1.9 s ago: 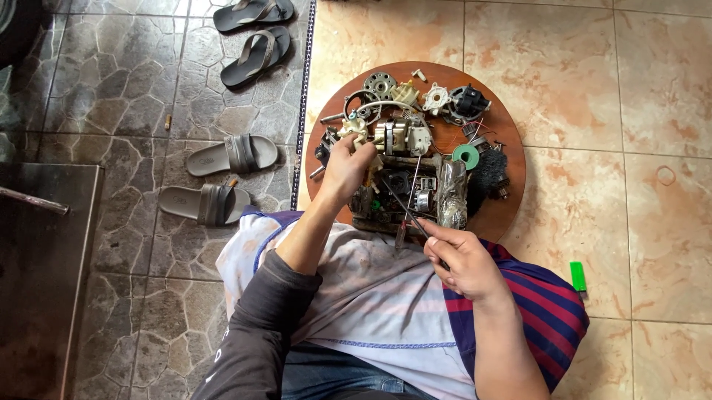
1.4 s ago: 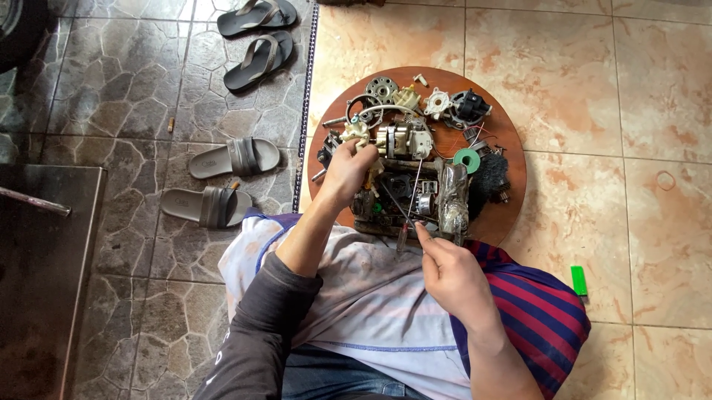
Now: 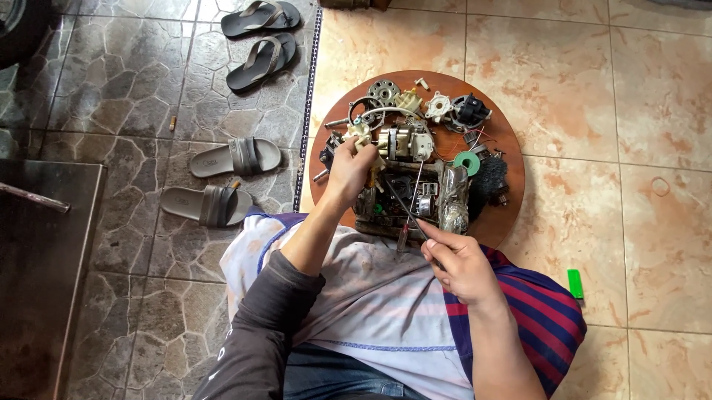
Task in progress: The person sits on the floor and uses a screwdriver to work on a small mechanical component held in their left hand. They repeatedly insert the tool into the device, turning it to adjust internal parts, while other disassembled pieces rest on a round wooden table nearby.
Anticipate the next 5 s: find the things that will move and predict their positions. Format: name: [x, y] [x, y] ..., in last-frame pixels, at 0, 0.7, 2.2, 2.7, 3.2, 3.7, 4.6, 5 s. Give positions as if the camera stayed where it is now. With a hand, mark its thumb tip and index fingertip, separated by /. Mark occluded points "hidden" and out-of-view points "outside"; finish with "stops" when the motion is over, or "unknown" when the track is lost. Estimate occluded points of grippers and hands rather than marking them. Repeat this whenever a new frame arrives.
brown-handled screwdriver with dark shaft: [416, 220] [424, 226] [431, 228] [423, 230] [419, 230] [419, 218] [428, 217] [429, 217]
left hand: [372, 149]/[374, 156] [367, 145]/[366, 152] [363, 141]/[361, 148] [371, 147]/[368, 154] [375, 152]/[373, 162] [368, 139]/[371, 149] stops
right hand: [430, 243]/[421, 221] [448, 261]/[428, 218] [454, 240]/[427, 214] [441, 243]/[425, 222] [433, 250]/[421, 226] [434, 246]/[420, 222] [441, 242]/[431, 219] [441, 244]/[432, 220]

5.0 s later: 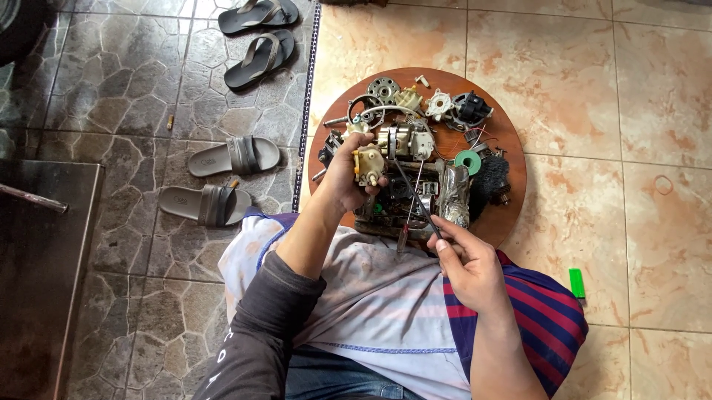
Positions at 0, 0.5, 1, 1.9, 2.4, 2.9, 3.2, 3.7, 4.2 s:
cream plastic gearbox: [368, 166] [368, 165] [368, 161] [375, 163] [372, 163] [380, 157] [384, 156] [385, 158] [385, 162]
brown-handled screwdriver with dark shaft: [428, 217] [428, 217] [447, 215] [407, 211] [407, 215] [402, 213] [389, 215] stops
left hand: [371, 135]/[372, 149] [369, 134]/[371, 149] [366, 127]/[371, 137] [363, 126]/[382, 132] [335, 116]/[382, 143] [377, 139]/[378, 140] [374, 130]/[380, 140] [380, 135]/[382, 142] [383, 137]/[396, 139]
right hand: [441, 244]/[431, 219] [441, 245]/[431, 219] [443, 243]/[448, 201] [405, 248]/[403, 214] [395, 244]/[402, 215] [388, 249]/[397, 218] [387, 250]/[393, 218] [395, 245]/[400, 216] [397, 241]/[403, 216]

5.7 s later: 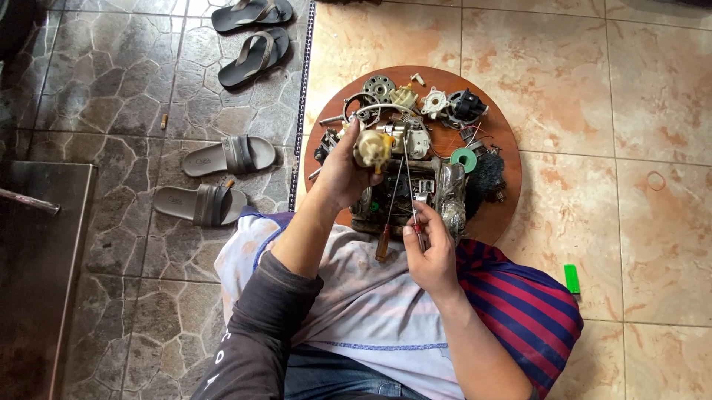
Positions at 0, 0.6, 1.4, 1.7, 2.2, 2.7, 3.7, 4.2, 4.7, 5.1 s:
cream plastic gearbox: [372, 149] [369, 145] [374, 146] [369, 139] [390, 150] [394, 161] [391, 146] [378, 140] [372, 152] [376, 152]
brown-handled screwdriver with dark shaft: [389, 213] [389, 213] [389, 213] [389, 213] [389, 213] [389, 213] [411, 212] [416, 206] [418, 208] [409, 216]
clear-handled screwdriver with silver shaft: [414, 207] [412, 203] [434, 196] [450, 188] [440, 183] [429, 195] [424, 200] [417, 194] [397, 174] [399, 173]
left hand: [354, 114]/[383, 134] [358, 118]/[377, 136] [367, 126]/[379, 122] [354, 117]/[374, 126] [394, 154]/[391, 123] [386, 154]/[395, 131] [406, 166]/[391, 119] [369, 130]/[366, 126] [359, 140]/[353, 140] [363, 149]/[360, 136]
right hand: [408, 228]/[416, 203] [411, 230]/[414, 204] [432, 222]/[436, 198] [431, 213]/[427, 210] [426, 200]/[426, 196] [411, 206]/[417, 206] [411, 220]/[420, 212] [400, 211]/[416, 206] [388, 183]/[393, 180] [396, 181]/[394, 179]

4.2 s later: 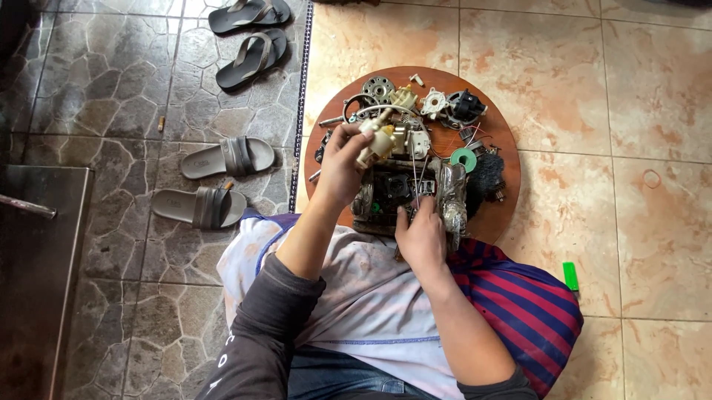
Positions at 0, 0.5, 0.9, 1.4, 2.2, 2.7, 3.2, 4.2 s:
cream plastic gearbox: [379, 140] [373, 152] [377, 153] [377, 156] [375, 153] [379, 150] [394, 158] [411, 187]
clear-handled screwdriver with silver shaft: [417, 194] [398, 174] [400, 173] [400, 170] [396, 169] [399, 173] [457, 193] [478, 204]
left hand: [370, 130]/[367, 126] [360, 141]/[354, 140] [364, 149]/[361, 136] [366, 153]/[367, 134] [365, 147]/[361, 131] [373, 142]/[369, 122] [404, 162]/[387, 147] [404, 200]/[424, 173]
right hand: [401, 211]/[417, 206] [389, 183]/[393, 180] [396, 182]/[394, 180] [394, 179]/[393, 177] [392, 179]/[392, 182] [393, 180]/[395, 185] [422, 217]/[435, 225] [433, 205]/[454, 226]

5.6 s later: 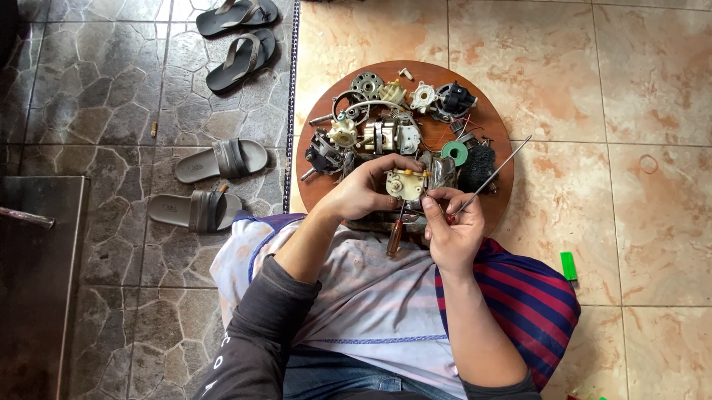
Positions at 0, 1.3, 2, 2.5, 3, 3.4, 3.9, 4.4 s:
clear-handled screwdriver with silver shaft: [476, 193] [478, 194] [473, 192] [469, 193] [467, 194] [468, 195] [469, 190] [460, 196]
left hand: [401, 205]/[418, 170] [399, 166]/[406, 153] [407, 203]/[414, 155] [406, 205]/[411, 163] stops
right hand: [428, 197]/[450, 214] [432, 198]/[451, 213] [423, 198]/[445, 214] [419, 197]/[443, 210] [417, 199]/[440, 210] [417, 198]/[440, 209] [421, 195]/[447, 197] [418, 196]/[440, 203]

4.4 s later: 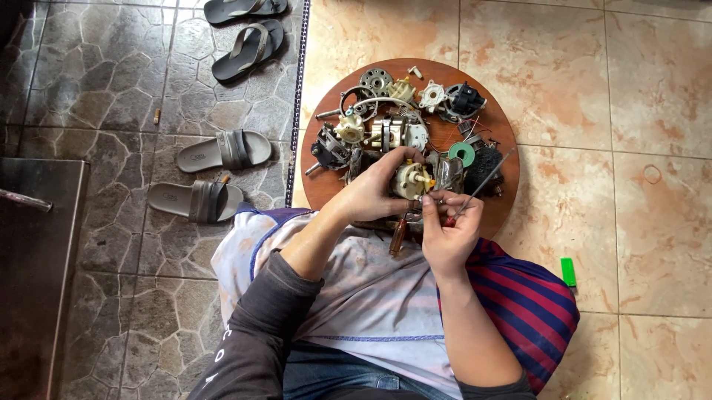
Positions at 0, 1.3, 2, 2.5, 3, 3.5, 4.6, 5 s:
cream plastic gearbox: [412, 181] [410, 182] [409, 181] [408, 180] [407, 181] [407, 177] [390, 173] [392, 173]
clear-handled screwdriver with silver shaft: [471, 198] [444, 202] [442, 204] [441, 205] [435, 199] [445, 195] [480, 204] [469, 236]
left hand: [416, 208]/[420, 164] [413, 209]/[420, 164] [411, 208]/[418, 165] [411, 207]/[417, 163] [409, 208]/[417, 165] [408, 205]/[420, 158] [395, 202]/[400, 159] [396, 204]/[401, 161]
right hand: [428, 196]/[450, 203] [428, 196]/[424, 191] [425, 196]/[422, 189] [422, 196]/[423, 189] [421, 197]/[418, 191] [423, 200]/[432, 187] [494, 231]/[490, 214] [494, 253]/[480, 245]

